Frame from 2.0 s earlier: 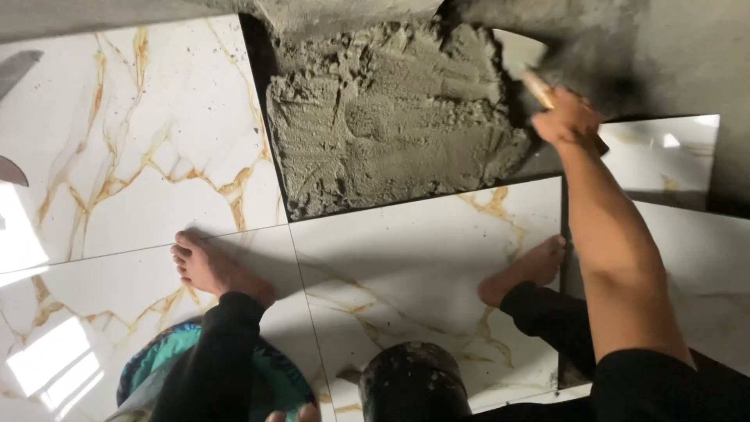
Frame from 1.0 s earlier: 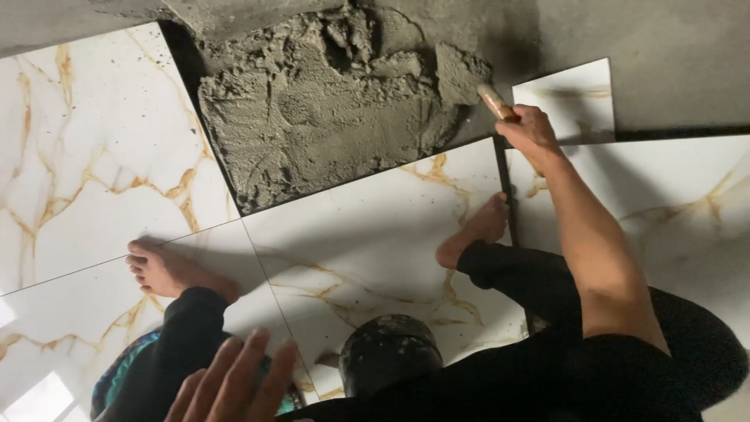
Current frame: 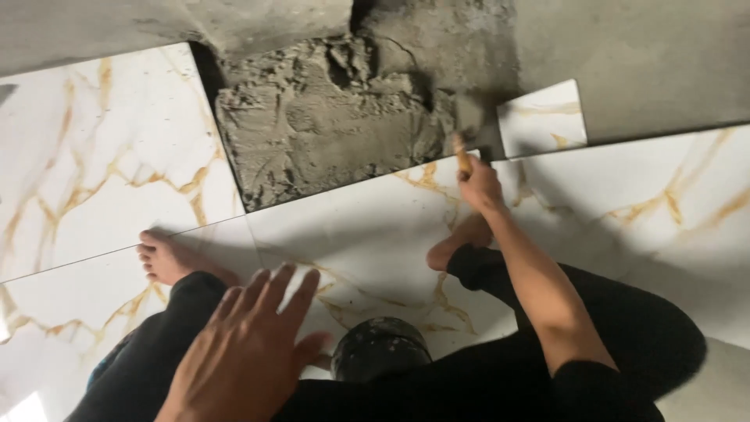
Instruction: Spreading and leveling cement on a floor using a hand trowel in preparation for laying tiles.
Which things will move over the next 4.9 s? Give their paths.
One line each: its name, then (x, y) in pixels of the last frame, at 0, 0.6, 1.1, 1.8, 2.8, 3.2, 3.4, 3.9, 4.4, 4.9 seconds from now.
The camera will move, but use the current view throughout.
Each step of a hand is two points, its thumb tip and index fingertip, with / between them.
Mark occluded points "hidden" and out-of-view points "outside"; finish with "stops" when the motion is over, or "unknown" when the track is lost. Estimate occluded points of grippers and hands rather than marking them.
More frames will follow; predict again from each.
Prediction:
wooden-handled hand trowel: (457, 141) (370, 66) (347, 76) (339, 92) (461, 145) (462, 141) (474, 144) (452, 145) (447, 149) (437, 156)
left hand: (321, 341)/(310, 274) (254, 302)/(252, 274) (270, 352)/(262, 328) (292, 332)/(269, 274) (317, 267)/(300, 225) (321, 270)/(302, 224) (322, 274)/(305, 226) (317, 274)/(301, 229) (320, 280)/(302, 229) (321, 287)/(303, 232)
right hand: (460, 175)/(459, 165) (386, 92)/(390, 91) (358, 96)/(364, 97) (346, 111)/(341, 120) (461, 176)/(471, 152) (457, 176)/(466, 152) (462, 172)/(475, 152) (436, 177)/(453, 157) (434, 183)/(444, 161) (426, 192)/(435, 175)

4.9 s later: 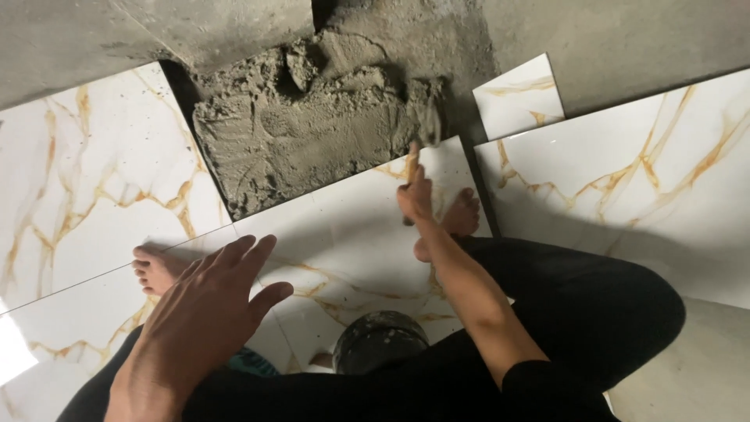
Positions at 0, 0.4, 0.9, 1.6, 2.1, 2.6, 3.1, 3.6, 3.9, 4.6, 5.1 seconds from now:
wooden-handled hand trowel: (415, 148) (418, 146) (390, 158) (361, 164) (403, 144) (401, 138) (373, 150) (442, 121) (427, 135) (389, 147) (383, 146)
left hand: (288, 290)/(269, 238) (290, 286)/(272, 237) (299, 287)/(283, 236) (298, 289)/(281, 237) (297, 285)/(278, 234) stops
right hand: (408, 185)/(416, 167) (417, 182)/(424, 156) (395, 195)/(400, 166) (376, 197)/(377, 169) (410, 175)/(410, 153) (413, 170)/(414, 147) (396, 179)/(395, 154) (444, 150)/(456, 137) (434, 165)/(435, 147) (403, 178)/(404, 150) (397, 180)/(399, 150)

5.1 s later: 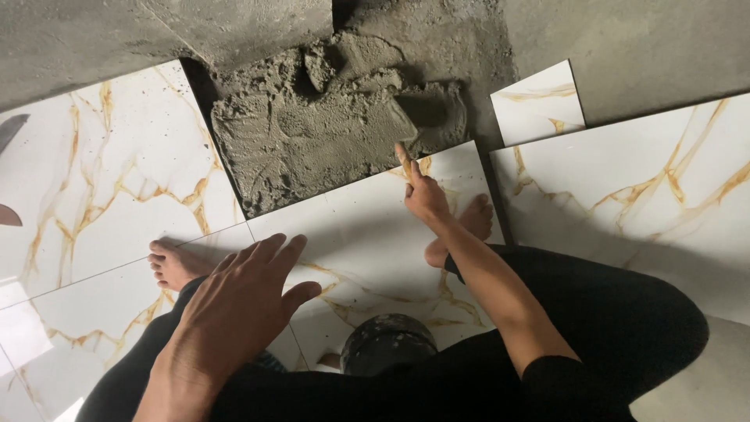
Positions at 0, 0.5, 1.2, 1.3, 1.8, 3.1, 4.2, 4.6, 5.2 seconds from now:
wooden-handled hand trowel: (401, 150) (382, 170) (383, 179) (384, 177) (374, 182) (365, 183) (388, 135) (428, 122) (439, 118)
left hand: (317, 287)/(300, 238) (319, 290)/(302, 239) (320, 299)/(299, 250) (319, 301)/(299, 252) (314, 307)/(295, 254) (318, 302)/(303, 249) (304, 289)/(293, 241) stops
right hand: (413, 184)/(417, 154) (399, 205)/(391, 166) (398, 212)/(398, 183) (395, 212)/(400, 185) (380, 215)/(388, 190) (395, 209)/(384, 185) (402, 156)/(402, 139) (430, 153)/(428, 132) (438, 148)/(445, 130)

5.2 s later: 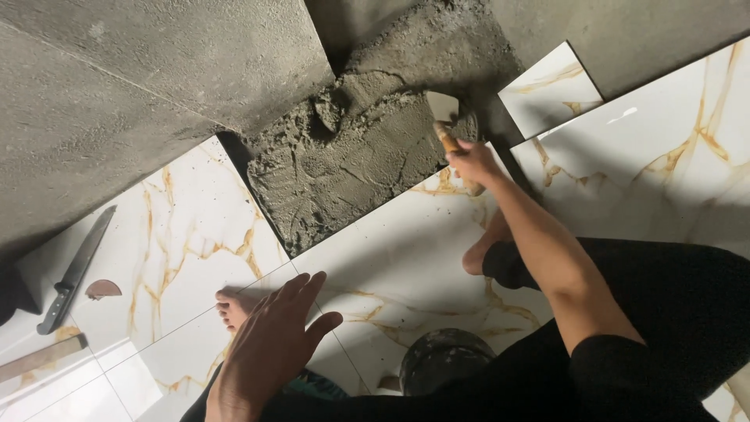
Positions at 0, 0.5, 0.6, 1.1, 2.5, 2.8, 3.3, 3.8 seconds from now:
wooden-handled hand trowel: (443, 131) (467, 127) (453, 131) (330, 191) (347, 122) (367, 117) (307, 174) (333, 161)
left hand: (338, 317)/(321, 275) (340, 314)/(324, 272) (344, 313)/(326, 271) (352, 314)/(337, 282) (219, 295)/(218, 298) (221, 297)/(220, 298) (279, 374)/(285, 349) (326, 409)/(296, 356)
right hand: (448, 160)/(453, 141) (468, 160)/(475, 137) (459, 161)/(465, 139) (349, 214)/(349, 192) (375, 121)/(374, 111) (400, 121)/(399, 113) (323, 191)/(328, 189) (330, 183)/(337, 186)

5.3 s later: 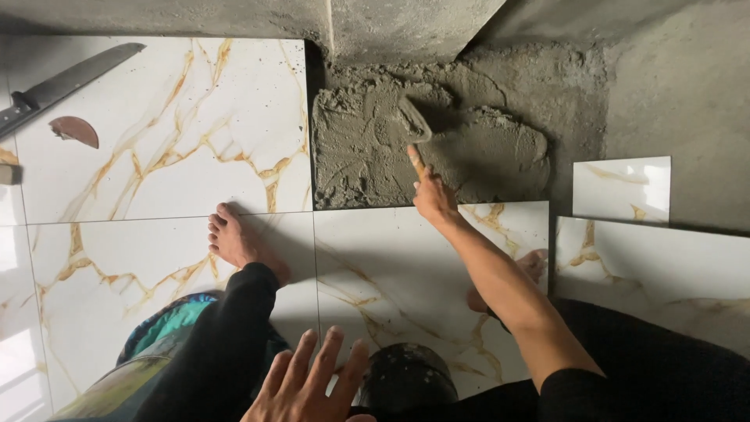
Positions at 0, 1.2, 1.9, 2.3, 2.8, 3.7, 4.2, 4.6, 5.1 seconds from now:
wooden-handled hand trowel: (414, 150) (400, 143) (380, 201) (376, 211) (315, 232) (336, 219) (365, 215) (378, 218) (377, 214)
left hand: (381, 420)/(361, 345) (387, 411)/(364, 342) outside/(363, 345) outside/(365, 344) (373, 407)/(365, 360) outside/(367, 364) outside/(373, 352) outside/(373, 351) outside/(373, 349)
right hand: (421, 183)/(429, 160) (409, 181)/(414, 156) (403, 227)/(404, 205) (406, 233)/(410, 222) (324, 260)/(331, 266) (339, 248)/(347, 254) (362, 242)/(368, 247) (376, 247)/(382, 250) (381, 241)/(387, 246)

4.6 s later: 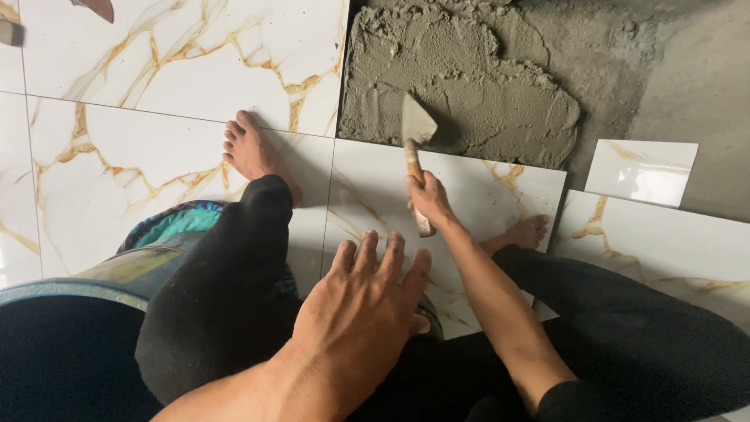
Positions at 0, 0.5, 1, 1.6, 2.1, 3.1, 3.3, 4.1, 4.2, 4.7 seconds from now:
wooden-handled hand trowel: (411, 149) (410, 145) (417, 149) (438, 141) (521, 157) (457, 108) (495, 117) (415, 84) (428, 88) (499, 104)
left hand: (421, 330)/(420, 251) (416, 326)/(423, 248) (423, 321)/(429, 245) (424, 318)/(434, 243) (425, 312)/(435, 240) (419, 310)/(432, 234) (423, 307)/(430, 234) (421, 299)/(421, 231) (420, 298)/(422, 230) (409, 299)/(419, 229)
right hand: (405, 177)/(408, 183) (411, 173)/(414, 180) (421, 179)/(425, 186) (443, 168)/(444, 178) (508, 176)/(504, 188) (455, 133)/(451, 139) (491, 139)/(485, 148) (415, 110)/(418, 123) (428, 113)/(428, 124) (494, 124)/(490, 132)

